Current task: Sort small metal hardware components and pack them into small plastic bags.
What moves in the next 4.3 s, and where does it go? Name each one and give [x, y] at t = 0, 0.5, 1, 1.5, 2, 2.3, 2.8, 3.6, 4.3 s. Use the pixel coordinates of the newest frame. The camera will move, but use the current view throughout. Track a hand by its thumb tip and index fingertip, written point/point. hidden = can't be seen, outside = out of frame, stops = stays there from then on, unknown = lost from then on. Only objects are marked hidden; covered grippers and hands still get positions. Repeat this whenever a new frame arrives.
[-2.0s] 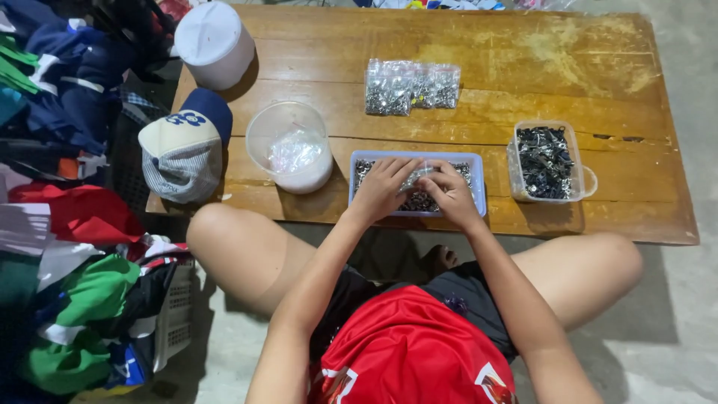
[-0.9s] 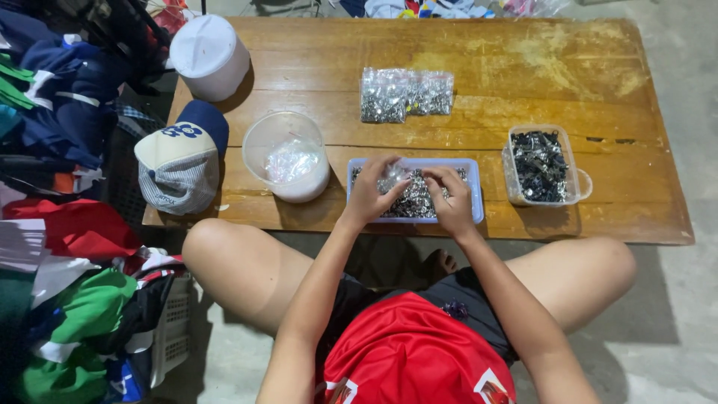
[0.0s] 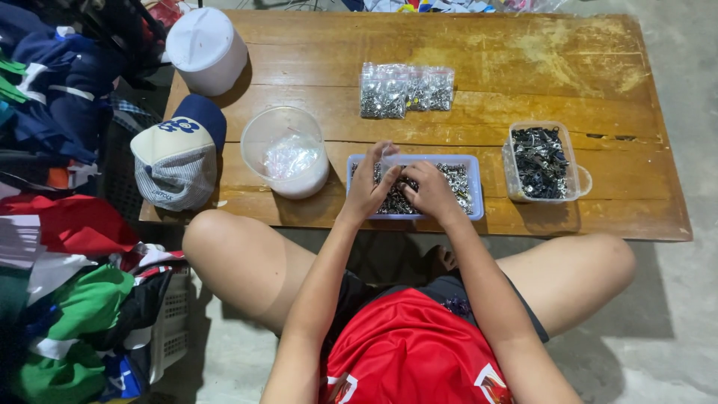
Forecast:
small clear zip bag: [386, 166] [389, 169] [390, 171] [390, 172] [400, 177] [398, 177] [399, 179] [377, 164] [360, 161]
left hand: [399, 169]/[393, 142] [409, 175]/[396, 145] [409, 175]/[398, 146] [410, 177]/[398, 148] [408, 183]/[405, 158] [409, 183]/[405, 159] [409, 184]/[406, 159] [391, 166]/[388, 148] [350, 150]/[370, 141]
right hand: [403, 185]/[398, 175] [406, 186]/[401, 179] [399, 190]/[401, 180] [407, 179]/[403, 173] [419, 168]/[418, 166] [411, 174]/[407, 170] [411, 176]/[408, 168] [410, 166]/[407, 154] [395, 191]/[394, 175]

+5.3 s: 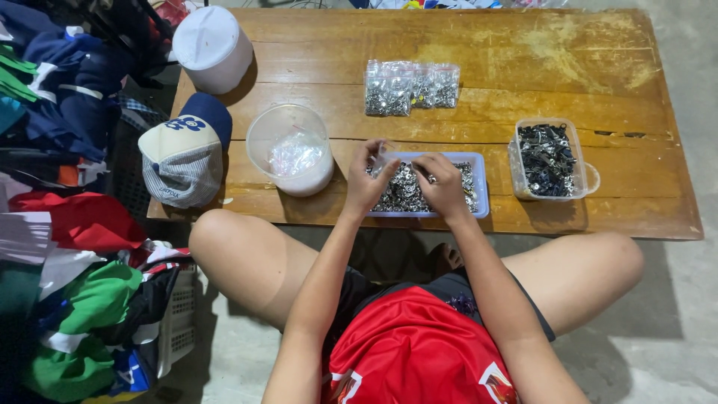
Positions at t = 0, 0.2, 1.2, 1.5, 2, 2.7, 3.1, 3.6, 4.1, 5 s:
small clear zip bag: [380, 159] [390, 166] [406, 174] [405, 174] [397, 169] [375, 159] [378, 160] [385, 164] [377, 159] [378, 158]
left hand: [403, 163]/[388, 142] [411, 169]/[396, 146] [416, 181]/[413, 158] [416, 181]/[413, 158] [414, 173]/[409, 151] [362, 151]/[374, 133] [393, 163]/[393, 141] [401, 169]/[397, 143] [389, 157]/[385, 133] [399, 160]/[387, 132]
right hand: [412, 167]/[409, 161] [419, 163]/[416, 158] [419, 169]/[412, 164] [419, 170]/[412, 165] [426, 167]/[420, 159] [402, 187]/[399, 174] [408, 177]/[402, 172] [410, 175]/[404, 170] [414, 170]/[405, 167] [410, 168]/[403, 166]

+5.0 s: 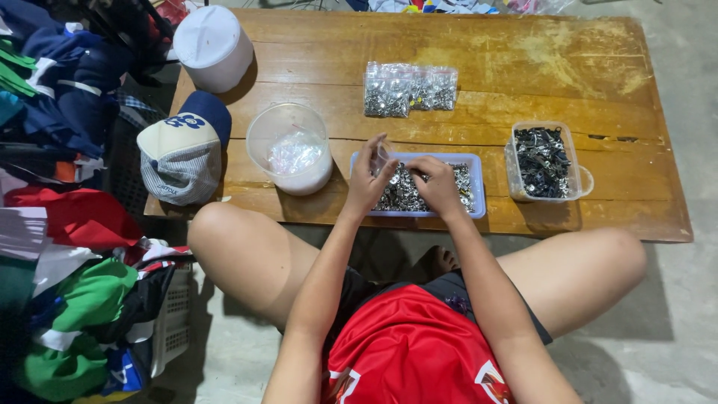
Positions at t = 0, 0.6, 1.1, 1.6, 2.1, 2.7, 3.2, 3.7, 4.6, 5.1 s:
small clear zip bag: [379, 159] [408, 175] [401, 175] [414, 182] [414, 182] [385, 178] [418, 165] [416, 158] [395, 182] [368, 165]
left hand: [399, 161]/[388, 133] [425, 184]/[413, 155] [420, 183]/[409, 157] [428, 192]/[421, 163] [423, 193]/[415, 169] [409, 176]/[386, 180] [419, 181]/[408, 171] [412, 174]/[408, 171] [389, 172]/[401, 158] [350, 154]/[380, 143]
right hand: [410, 170]/[403, 168] [405, 173]/[404, 169] [435, 158]/[438, 147] [452, 146]/[440, 149] [435, 152]/[419, 153] [410, 199]/[398, 179] [411, 181]/[419, 166] [413, 181]/[415, 170] [406, 196]/[398, 182] [415, 164]/[412, 158]

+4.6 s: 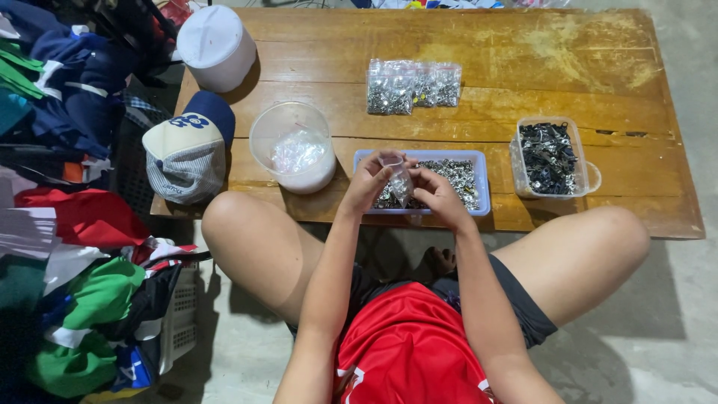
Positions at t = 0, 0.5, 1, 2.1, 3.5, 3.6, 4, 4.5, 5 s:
small clear zip bag: [398, 178] [370, 162] [373, 162] [372, 157] [421, 182] [421, 182] [421, 182] [402, 173] [420, 163]
left hand: [392, 168]/[404, 154] [352, 151]/[383, 139] [357, 145]/[387, 134] [355, 144]/[380, 132] [433, 193]/[429, 168] [433, 193]/[428, 167] [430, 192]/[425, 167] [417, 169]/[396, 168] [421, 170]/[412, 166]
right hand: [409, 193]/[401, 179] [419, 161]/[415, 154] [403, 185]/[400, 167] [421, 167]/[418, 157] [456, 158]/[440, 152] [452, 158]/[434, 152] [452, 163]/[418, 152] [411, 185]/[414, 150] [409, 175]/[421, 150]

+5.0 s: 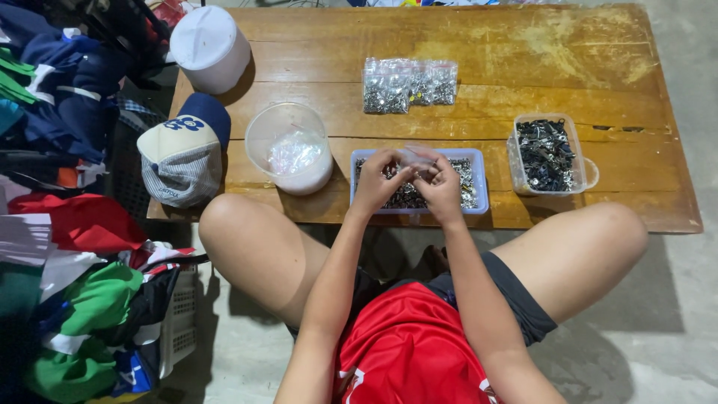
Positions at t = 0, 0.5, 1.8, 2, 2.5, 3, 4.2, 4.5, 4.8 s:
small clear zip bag: [415, 160] [416, 155] [397, 171] [391, 171] [366, 157] [372, 159] [410, 173] [416, 178] [416, 178]
handful of small metal parts: hidden hidden hidden hidden hidden hidden [451, 160] [444, 168] [434, 173]
left hand: [417, 168]/[407, 164] [415, 168]/[406, 164] [383, 162]/[402, 146] [379, 155]/[396, 147] [347, 143]/[372, 131] [356, 143]/[381, 132] [425, 184]/[415, 154] [429, 190]/[421, 161] [429, 192]/[422, 162]
right hand: [405, 173]/[416, 147] [408, 171]/[418, 154] [412, 180]/[406, 181] [405, 179]/[396, 175] [400, 178]/[403, 166] [407, 179]/[402, 170] [471, 145]/[460, 139] [464, 147]/[445, 140] [465, 149]/[438, 141]

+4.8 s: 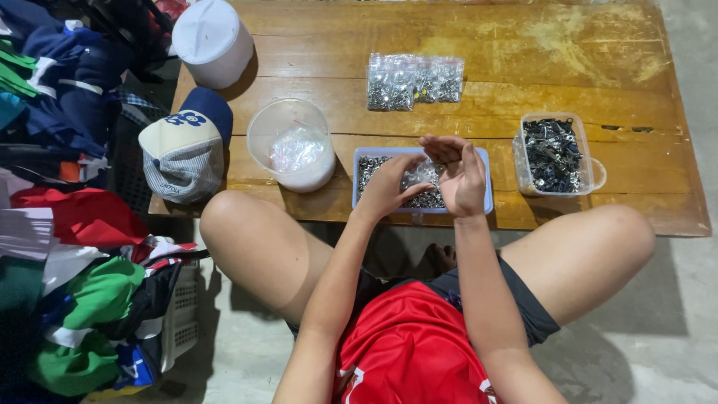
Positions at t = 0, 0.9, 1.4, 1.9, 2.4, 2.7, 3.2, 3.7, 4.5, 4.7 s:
small clear zip bag: [420, 174] [417, 170] [398, 177] [415, 150] [369, 143] [368, 148] [375, 152] [377, 150] [387, 149] [387, 150]
left hand: [432, 189]/[426, 158] [430, 181]/[421, 153] [416, 166]/[394, 169] [419, 165]/[411, 164] [383, 143]/[381, 137] [380, 152]/[381, 144] [361, 142]/[386, 128] [360, 141]/[388, 129] [377, 142]/[395, 131] [377, 144]/[393, 128]
right hand: [471, 145]/[442, 137] [488, 144]/[458, 129] [396, 197]/[393, 165] [413, 174]/[425, 146] [407, 175]/[411, 160] [412, 179]/[406, 168] [417, 171]/[412, 164] [423, 168]/[420, 157] [442, 155]/[439, 150] [446, 153]/[442, 150]

